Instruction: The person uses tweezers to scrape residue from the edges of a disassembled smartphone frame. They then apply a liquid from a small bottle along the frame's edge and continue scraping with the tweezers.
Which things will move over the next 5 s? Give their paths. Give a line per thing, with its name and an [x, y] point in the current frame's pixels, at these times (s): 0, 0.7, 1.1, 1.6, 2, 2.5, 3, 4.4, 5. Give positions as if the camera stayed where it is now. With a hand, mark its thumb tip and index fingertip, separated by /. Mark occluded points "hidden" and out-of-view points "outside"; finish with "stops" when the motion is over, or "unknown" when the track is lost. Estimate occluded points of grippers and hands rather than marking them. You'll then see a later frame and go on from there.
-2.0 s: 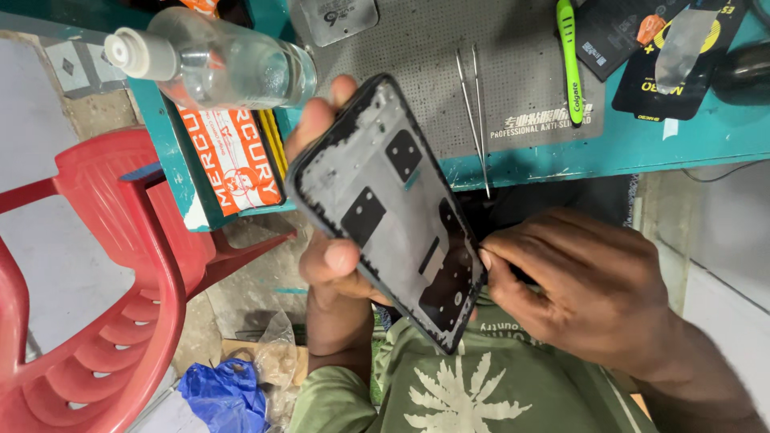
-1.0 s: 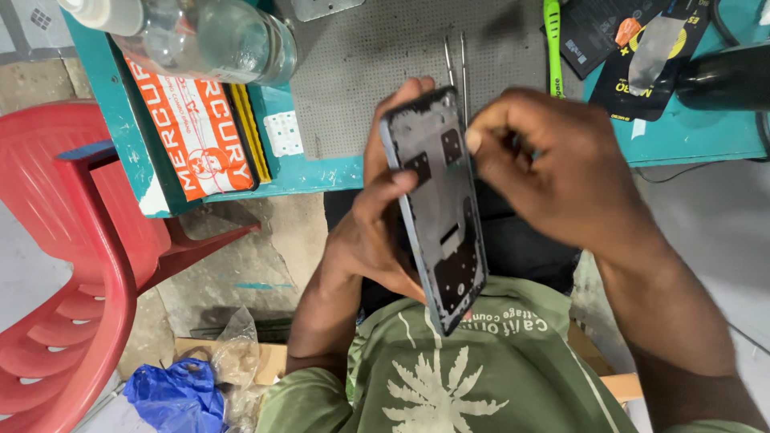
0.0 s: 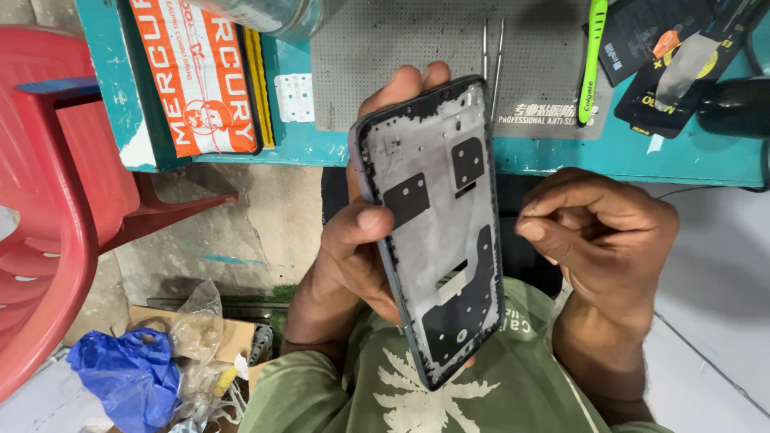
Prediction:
disassembled smartphone frame: [431, 229] [416, 224] [429, 229] [429, 224] [434, 218] [433, 202] [421, 149] [458, 119] [464, 122]
metal tweezers: [492, 90] [492, 90] [492, 90] [492, 90] [492, 90] [492, 90] [498, 113] [591, 171] [550, 187]
left hand: [379, 211]/[411, 89] [391, 232]/[372, 208] [451, 334]/[371, 213] [410, 331]/[379, 221] [447, 337]/[384, 217] [444, 321]/[388, 184] [446, 249]/[403, 94] [478, 216]/[480, 80] [473, 227]/[493, 73]
right hand: [525, 222]/[537, 208] [585, 176]/[564, 210] [541, 168]/[530, 175] [550, 148]/[537, 140] [517, 176]/[536, 146] [546, 99]/[535, 72] [543, 101]/[513, 89] [515, 132]/[537, 120] [515, 175]/[529, 147]

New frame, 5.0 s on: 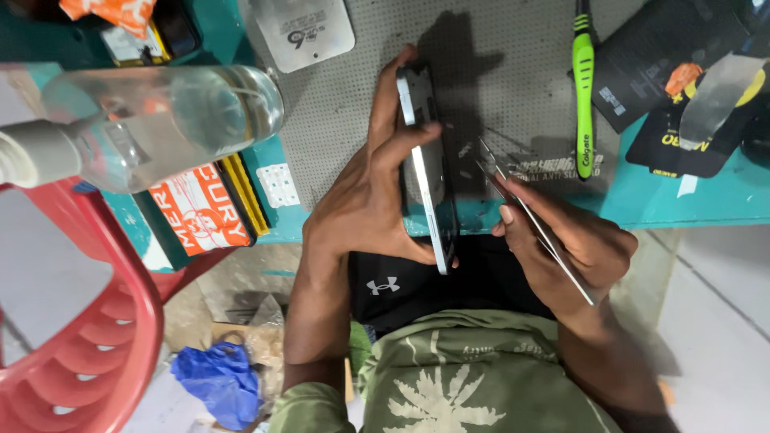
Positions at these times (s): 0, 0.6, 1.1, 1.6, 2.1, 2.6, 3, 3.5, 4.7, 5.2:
disassembled smartphone frame: [426, 166] [432, 155] [444, 155] stops
metal tweezers: [537, 223] [560, 224] [534, 214] [525, 209] [526, 210] [527, 209] [527, 207] [523, 207] [545, 207] [546, 208]
left hand: [467, 262]/[429, 125] [445, 255]/[410, 76] [462, 257]/[442, 79] [468, 257]/[443, 86] [466, 257]/[446, 83] [468, 255]/[455, 82] [463, 256]/[455, 76] [469, 249]/[452, 85] [462, 261]/[451, 77] [462, 259]/[450, 81]
right hand: [506, 203]/[516, 171] [503, 200]/[512, 171] [493, 192]/[500, 169] [486, 192]/[494, 169] [486, 189]/[495, 168] [488, 190]/[499, 167] [486, 190]/[500, 167] [487, 190]/[498, 167] [493, 187]/[503, 157] [496, 181]/[507, 157]

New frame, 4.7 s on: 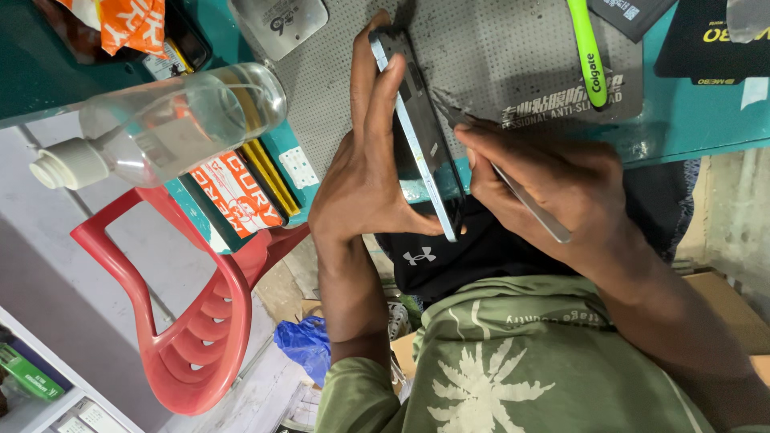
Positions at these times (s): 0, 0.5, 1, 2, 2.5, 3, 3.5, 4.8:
metal tweezers: [502, 174] [500, 176] [499, 175] [499, 156] [514, 143] [525, 132] [529, 136] [538, 137]
right hand: [471, 159]/[464, 127] [470, 153]/[466, 126] [470, 151]/[468, 127] [469, 167]/[461, 126] [476, 141]/[466, 111] [478, 127]/[474, 103] [480, 131]/[476, 103] [499, 124]/[488, 107]

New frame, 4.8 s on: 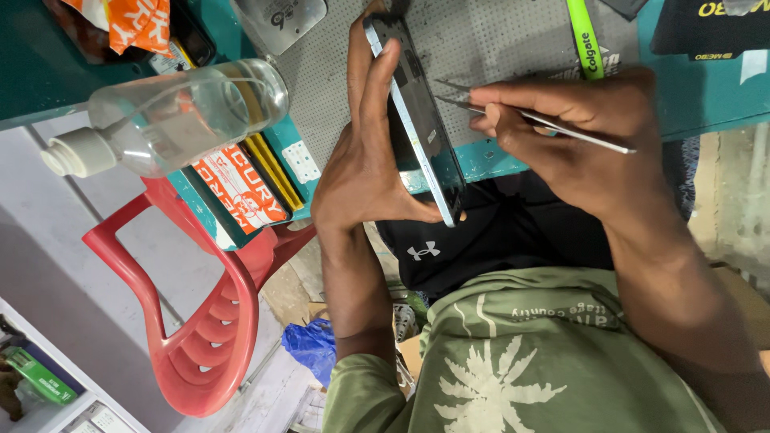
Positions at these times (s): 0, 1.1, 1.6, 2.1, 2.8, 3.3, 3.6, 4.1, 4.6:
disassembled smartphone frame: [414, 119] [387, 103] [381, 106] [384, 104] [383, 96] stops
metal tweezers: [532, 119] [496, 188] [484, 200] [496, 202] [494, 196] stops
left hand: [459, 226]/[385, 41] [450, 194]/[322, 43] [451, 192]/[320, 43] [449, 202]/[334, 46] [455, 193]/[324, 37] [457, 192]/[327, 38] [453, 193]/[327, 41] [452, 193]/[323, 45] [452, 190]/[325, 37]
right hand: [492, 108]/[481, 90] [478, 185]/[477, 158] [473, 198]/[468, 172] [489, 196]/[482, 177] [490, 190]/[481, 169] stops

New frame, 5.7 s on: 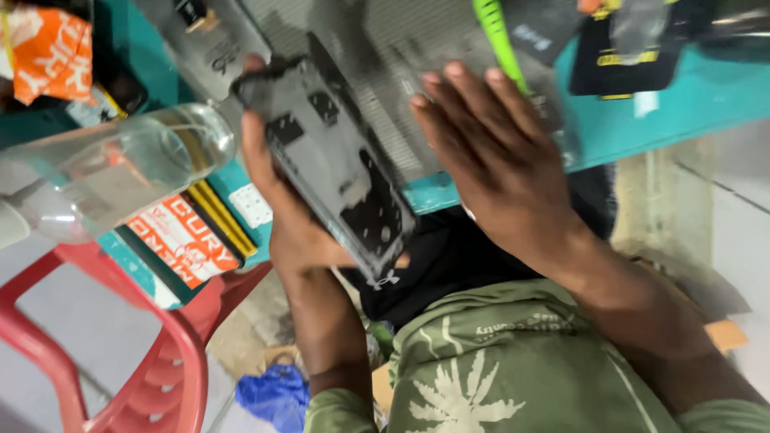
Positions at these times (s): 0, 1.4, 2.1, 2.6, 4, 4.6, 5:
disassembled smartphone frame: [327, 162] outside outside outside outside outside outside
left hand: [403, 249]/[246, 108] outside outside outside outside outside outside
right hand: [462, 133]/[427, 104] [678, 253]/[655, 406] [696, 215]/[623, 299] [672, 218]/[605, 294] [678, 248]/[598, 305] [649, 268]/[589, 316] [632, 268]/[577, 319]

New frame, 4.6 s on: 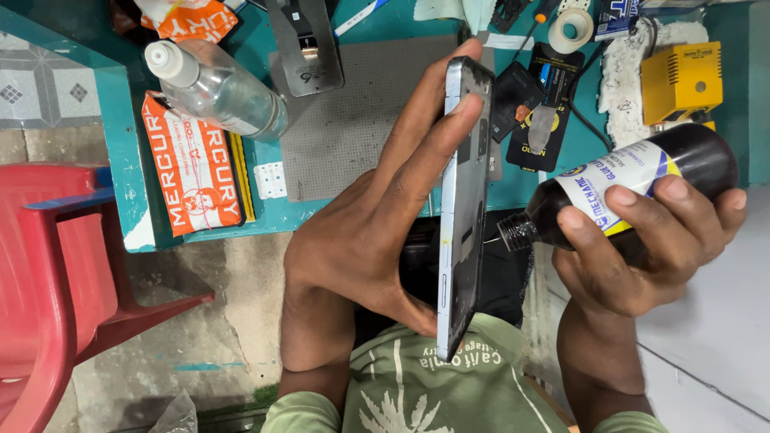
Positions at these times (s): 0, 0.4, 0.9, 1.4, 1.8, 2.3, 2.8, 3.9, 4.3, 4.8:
disassembled smartphone frame: [464, 207] [461, 207] [458, 205] [459, 203] [455, 200] [453, 197] [447, 194] [455, 203] [462, 214] [475, 224]
dark glue cleaner bottle with needle tip: [626, 188] [617, 195] [610, 205] [607, 213] [602, 220] [605, 220] [590, 226] [596, 206] [617, 187] [625, 170]
left hand: [456, 358]/[460, 110] [454, 357]/[455, 109] [452, 362]/[450, 108] [457, 364]/[453, 104] [454, 362]/[441, 100] [452, 361]/[445, 101] [447, 352]/[435, 104] [456, 354]/[448, 111] [452, 359]/[461, 128] [454, 372]/[480, 136]
right hand: [574, 216]/[559, 229] [566, 221]/[551, 238] [553, 243]/[545, 253] [560, 246]/[543, 260] [551, 249]/[541, 269] [558, 245]/[543, 261] [543, 254]/[534, 274] [552, 232]/[539, 245] [556, 204]/[562, 213] [568, 185]/[568, 191]

